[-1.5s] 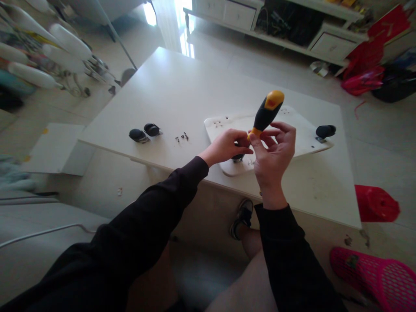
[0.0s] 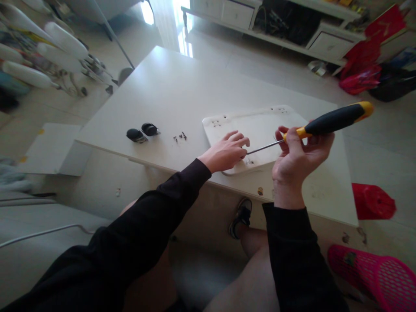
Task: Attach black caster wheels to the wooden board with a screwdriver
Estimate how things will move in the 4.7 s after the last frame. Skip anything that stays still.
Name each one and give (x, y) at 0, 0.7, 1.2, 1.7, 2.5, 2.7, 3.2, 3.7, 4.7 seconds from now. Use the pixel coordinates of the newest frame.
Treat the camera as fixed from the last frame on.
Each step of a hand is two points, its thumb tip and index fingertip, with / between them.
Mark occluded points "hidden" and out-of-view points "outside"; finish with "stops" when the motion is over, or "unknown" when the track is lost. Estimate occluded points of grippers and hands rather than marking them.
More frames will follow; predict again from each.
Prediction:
black and yellow screwdriver: (318, 127) (325, 129) (322, 130) (313, 128) (280, 129) (272, 126) (264, 127) (259, 125) (253, 121)
left hand: (240, 156)/(241, 161) (247, 151)/(246, 154) (181, 123)/(180, 124) (180, 131)/(180, 130) (232, 156)/(234, 149) (231, 156)/(236, 148) (230, 154)/(234, 145) (234, 151)/(237, 148) (244, 151)/(242, 151)
right hand: (290, 128)/(309, 127) (296, 128)/(319, 128) (292, 131)/(314, 134) (286, 129)/(304, 132) (258, 134)/(276, 126) (250, 135)/(266, 125) (245, 136)/(260, 123) (243, 139)/(258, 116) (235, 139)/(255, 119)

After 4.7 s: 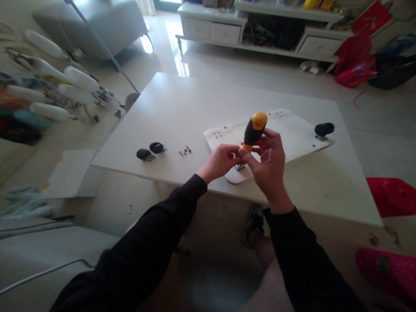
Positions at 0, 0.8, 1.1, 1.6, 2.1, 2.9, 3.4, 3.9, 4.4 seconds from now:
black and yellow screwdriver: (253, 133) (250, 133) (254, 133) (254, 134) (252, 133) (257, 138) (293, 136) stops
right hand: (238, 150)/(255, 130) (237, 149)/(256, 132) (238, 149)/(257, 132) (237, 150)/(256, 132) (238, 150)/(256, 133) (233, 151)/(251, 136) (266, 136)/(285, 125) (265, 137)/(284, 128) (263, 140)/(282, 130)

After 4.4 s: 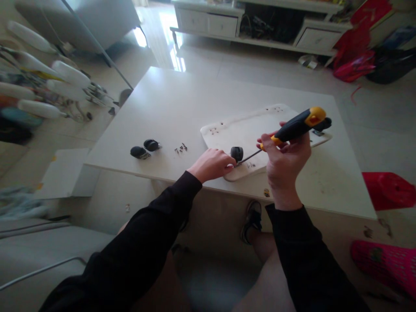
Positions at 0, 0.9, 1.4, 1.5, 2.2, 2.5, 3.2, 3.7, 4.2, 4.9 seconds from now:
black and yellow screwdriver: (289, 132) (285, 133) (284, 133) (284, 134) (280, 134) stops
left hand: (229, 167)/(233, 168) (229, 166)/(232, 169) (230, 166)/(230, 168) (231, 168)/(231, 168) (233, 166)/(234, 167) stops
right hand: (260, 135)/(279, 124) (258, 136)/(276, 126) (258, 137)/(274, 127) (256, 137)/(274, 128) (253, 138)/(270, 129) (253, 139)/(269, 129) stops

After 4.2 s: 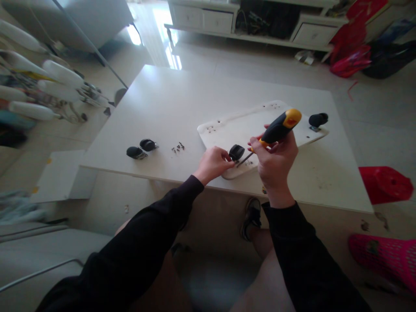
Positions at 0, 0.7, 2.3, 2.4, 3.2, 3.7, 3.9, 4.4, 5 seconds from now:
black and yellow screwdriver: (274, 132) (274, 132) (277, 132) (278, 131) (281, 131) (275, 132) (274, 128) (266, 132) (254, 135)
black caster wheel: (236, 153) (237, 154) (240, 155) (240, 155) (240, 155) (246, 164) stops
right hand: (249, 138)/(263, 128) (249, 138)/(263, 128) (252, 138)/(265, 126) (253, 138)/(264, 127) (260, 135)/(269, 123) (253, 136)/(263, 124) (250, 135)/(263, 124) (244, 142)/(270, 121) (236, 146)/(254, 122)

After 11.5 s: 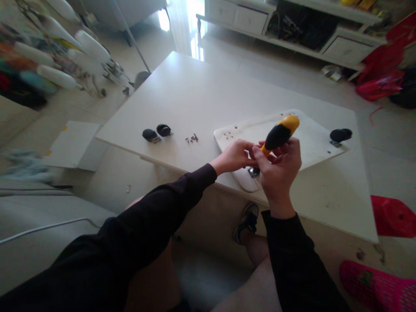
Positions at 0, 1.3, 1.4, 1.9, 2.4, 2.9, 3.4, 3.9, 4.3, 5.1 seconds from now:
black and yellow screwdriver: (277, 137) (276, 138) (277, 137) (280, 136) (278, 136) (274, 134) (277, 136) (312, 135) (336, 140) (330, 138)
left hand: (265, 164)/(260, 161) (261, 167)/(260, 166) (261, 166)/(260, 166) (263, 166)/(264, 164) (263, 167)/(262, 163) (263, 165)/(258, 163) (263, 167)/(263, 164) (260, 164)/(260, 157) (246, 171)/(250, 170) (246, 170)/(250, 171)
right hand: (252, 149)/(270, 140) (252, 150)/(271, 140) (253, 149)/(272, 140) (255, 147)/(274, 141) (254, 147)/(272, 141) (254, 147)/(271, 138) (254, 147)/(272, 140) (291, 143)/(312, 135) (317, 144)/(337, 141) (313, 140)/(332, 140)

